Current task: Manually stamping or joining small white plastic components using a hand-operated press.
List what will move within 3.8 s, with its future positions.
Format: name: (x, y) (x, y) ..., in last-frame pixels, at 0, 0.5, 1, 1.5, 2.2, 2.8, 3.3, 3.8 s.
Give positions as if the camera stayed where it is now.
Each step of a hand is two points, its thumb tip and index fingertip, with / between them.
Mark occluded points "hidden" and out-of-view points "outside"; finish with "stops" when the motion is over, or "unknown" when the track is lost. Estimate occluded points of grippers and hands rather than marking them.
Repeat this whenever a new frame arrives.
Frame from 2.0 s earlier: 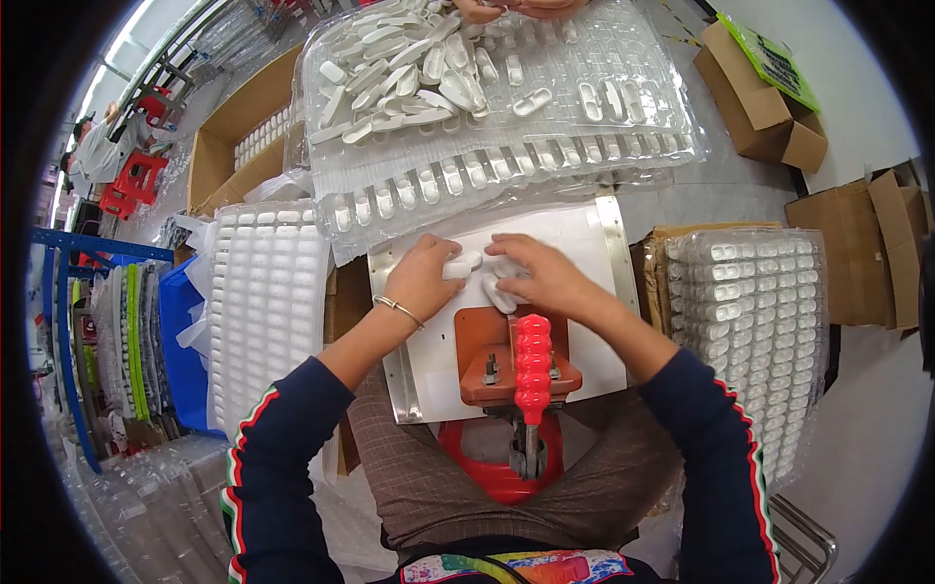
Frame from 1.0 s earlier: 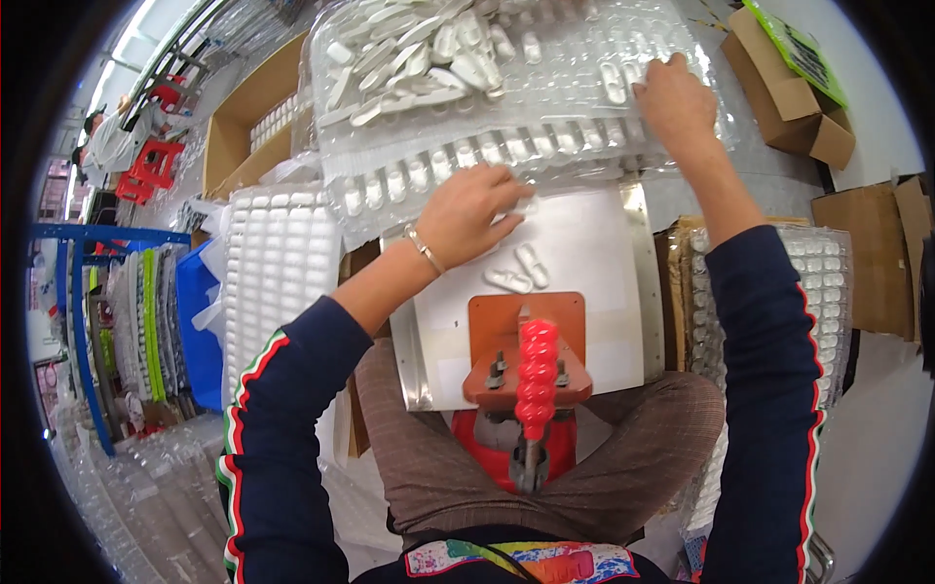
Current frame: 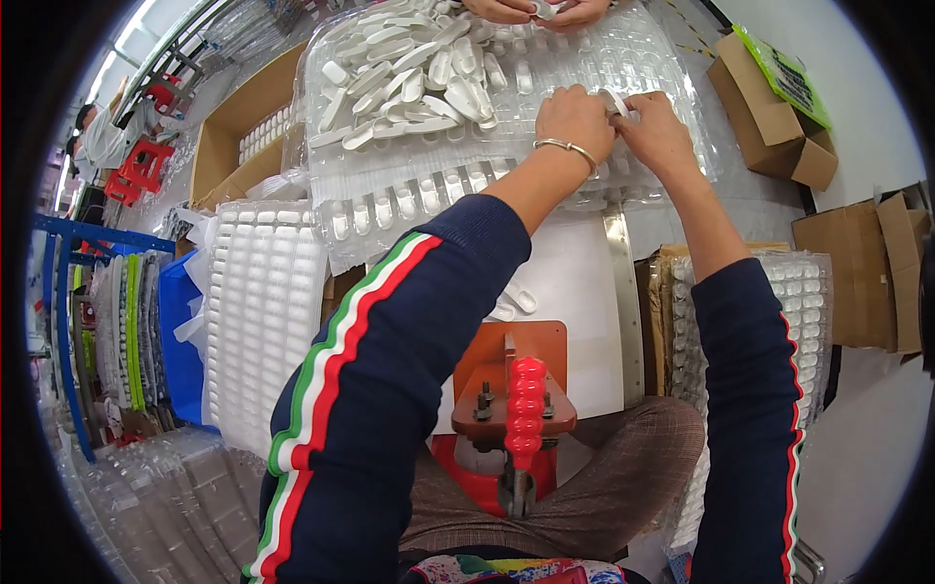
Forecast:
white oval plastic piece: (618, 105) (604, 216) (532, 275) (605, 324) (500, 452) (499, 443) (513, 405) (518, 401)
white oval plastic piece: (606, 107) (607, 99) (607, 92) (434, 329) (427, 326) stops
left hand: (616, 127)/(606, 113) (616, 113)/(592, 100) (607, 106)/(596, 103) (428, 335)/(426, 327) (507, 443)/(510, 427) (502, 446)/(505, 421) (495, 401)/(487, 383) (473, 387)/(468, 363)
right hand: (624, 117)/(629, 106) (602, 234)/(610, 217) (527, 294)/(528, 276) (608, 342)/(608, 324) (515, 465)/(516, 450) (523, 427)/(519, 419) (538, 387)/(545, 382) (600, 328)/(589, 325)

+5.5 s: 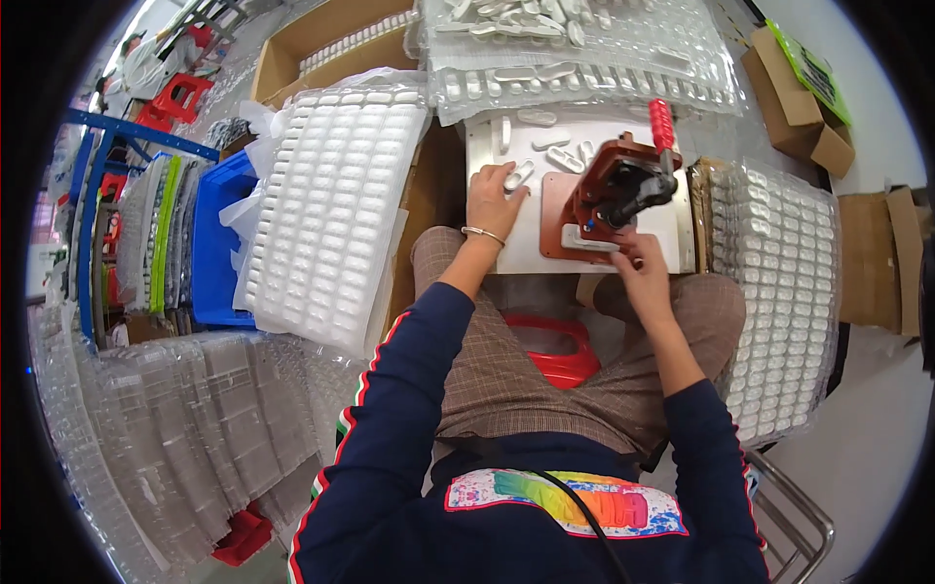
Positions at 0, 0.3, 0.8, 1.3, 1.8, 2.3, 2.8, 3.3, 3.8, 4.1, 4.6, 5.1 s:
press lever with red grip: (662, 126) (662, 126) (662, 126) (662, 126) (662, 126) (662, 126) (662, 120) (647, 252) (679, 177) (663, 124) stops
white oval plastic piece: (596, 244) (596, 242) (759, 244) (780, 246) hidden hidden hidden hidden hidden hidden hidden hidden
white oval plastic piece: (519, 177) (514, 207) (504, 208) (513, 217) (518, 229) (583, 237) (591, 239) (591, 246) (593, 236) (599, 240) (600, 245) (681, 246)
white oval plastic piece: (505, 134) (505, 134) (505, 134) (505, 134) (505, 134) (505, 134) (505, 134) (505, 134) (505, 134) (505, 134) (513, 131) (505, 187)
left hand: (521, 188)/(514, 165) (519, 223)/(504, 192) (508, 222)/(512, 197) (509, 217)/(508, 204) (506, 242)/(504, 231) (572, 250)/(573, 228) (576, 251)/(570, 221) (575, 248)/(568, 224) (569, 245)/(566, 220) (559, 236)/(560, 216) (521, 142)/(505, 135) (497, 197)/(487, 189)
right hand: (617, 256)/(621, 242) (600, 251)/(608, 236) (756, 261)/(758, 257) (781, 257)/(783, 251) (764, 255)/(765, 246) (743, 235)/(742, 217) (668, 39)/(636, 44) (608, 278)/(585, 260) (671, 107)/(643, 84) (687, 116)/(675, 115) (609, 255)/(616, 241) (694, 260)/(699, 256)

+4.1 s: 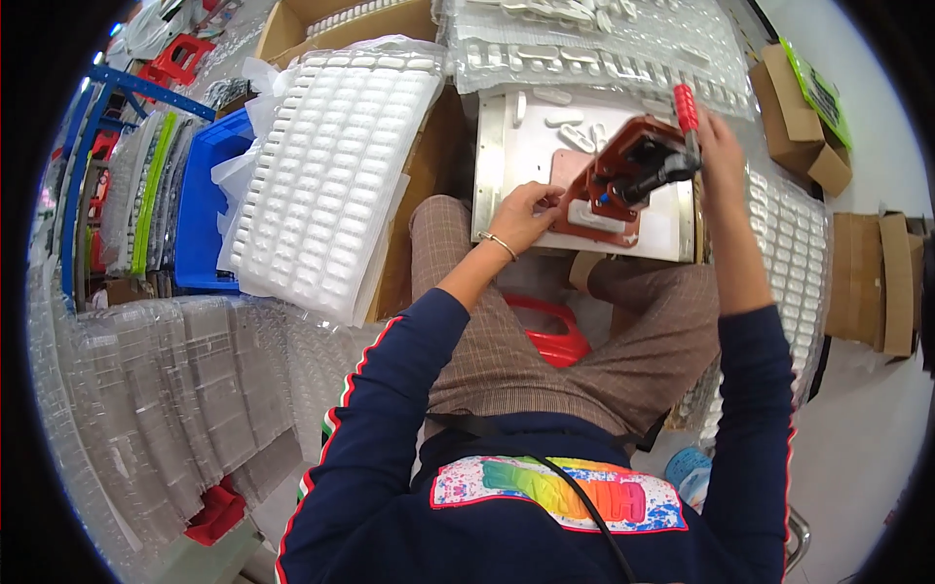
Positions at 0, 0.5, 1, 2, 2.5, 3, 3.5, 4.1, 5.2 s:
press lever with red grip: (685, 108) (685, 108) (685, 108) (685, 108) (685, 108) (685, 108) (685, 108) (679, 103) (709, 111)
white oval plastic piece: (598, 220) (598, 226) (678, 233) hidden hidden hidden hidden hidden hidden
white oval plastic piece: (520, 108) (521, 106) (512, 159) (508, 210) (517, 211) (532, 216) (596, 220) stops
left hand: (558, 213)/(560, 194) (526, 119)/(510, 111) (498, 170)/(488, 161) (497, 221)/(493, 201) (512, 230)/(509, 207) (524, 230)/(522, 209) (590, 225)/(582, 198) (577, 228)/(570, 198) (577, 226)/(572, 200)
right hand: (698, 108)/(685, 106) (607, 236)/(615, 223) (691, 248)/(696, 244) (749, 271)/(751, 259) (741, 269)/(738, 258) (741, 270)/(738, 260) (740, 271)/(738, 260) (675, 56)/(651, 56) (703, 42)/(683, 38)

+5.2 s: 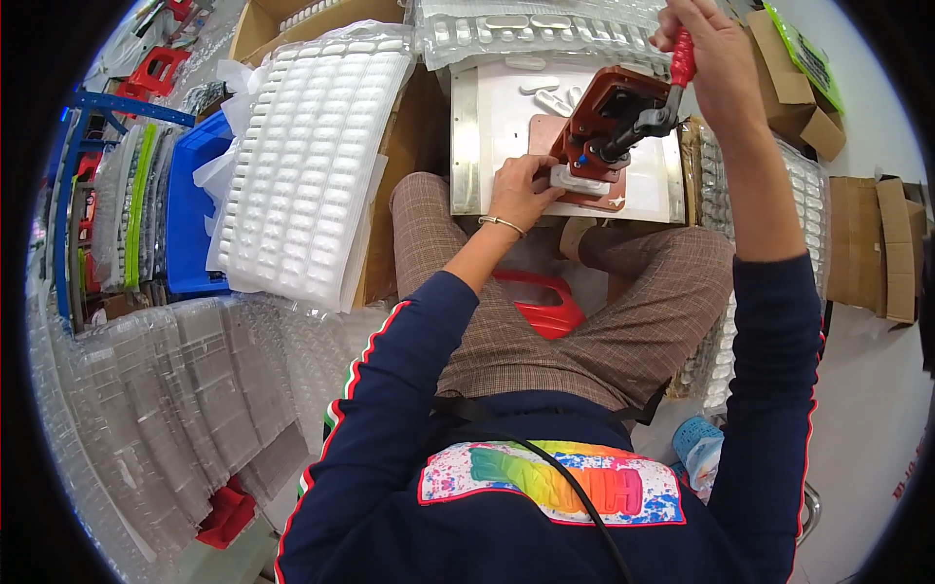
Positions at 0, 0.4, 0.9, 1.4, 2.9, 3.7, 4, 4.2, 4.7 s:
press lever with red grip: (684, 58) (651, 55) (651, 55) (651, 55) (706, 82) (688, 84) (659, 66) stops
white oval plastic piece: (580, 182) (579, 185) (588, 189) (750, 238) hidden hidden hidden hidden hidden
white oval plastic piece: (552, 102) (552, 102) (524, 112) (497, 122) (577, 184) (573, 181) (578, 186) stops
white oval plastic piece: (539, 85) (539, 85) (539, 85) (539, 85) (539, 85) (539, 85) (539, 85) (538, 89) (501, 112)
left hand: (560, 192)/(554, 166) (525, 146)/(530, 135) (539, 116)/(556, 99) (485, 131)/(499, 120) (562, 196)/(555, 164) (551, 190)/(549, 163) (529, 141)/(528, 125) (534, 98)/(532, 79) (510, 123)/(505, 95)
right hand: outside (613, 200)/(616, 192) (619, 200)/(621, 191) (761, 249)/(760, 246) (711, 20)/(665, 11) (679, 14)/outside (671, 88)/(657, 89) (615, 196)/(616, 187) (603, 192)/(610, 185)

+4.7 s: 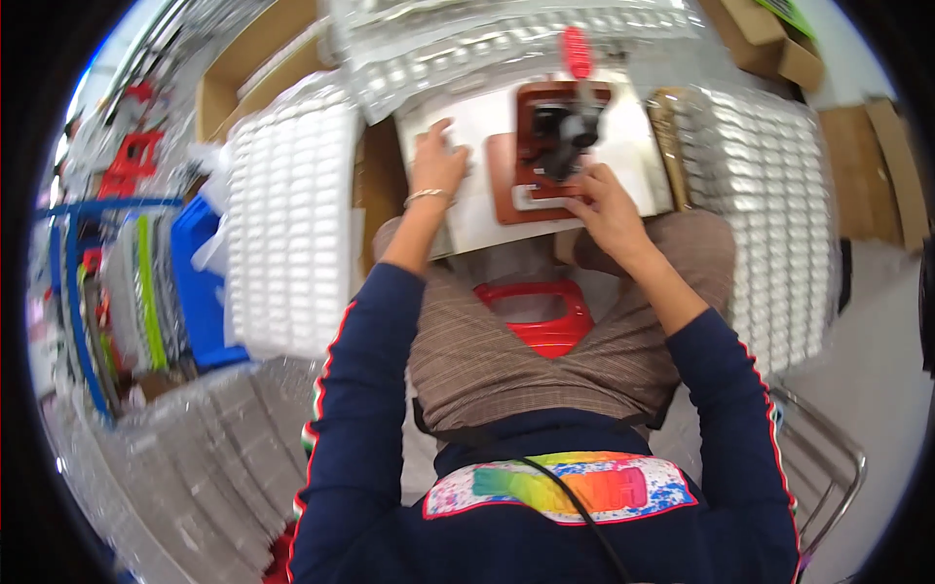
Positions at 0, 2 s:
press lever with red grip: (577, 54) (588, 82)
white oval plastic piece: (447, 143) (535, 204)
left hand: (461, 151)/(449, 123) (539, 207)/(520, 184)
right hand: (569, 200)/(575, 190) outside

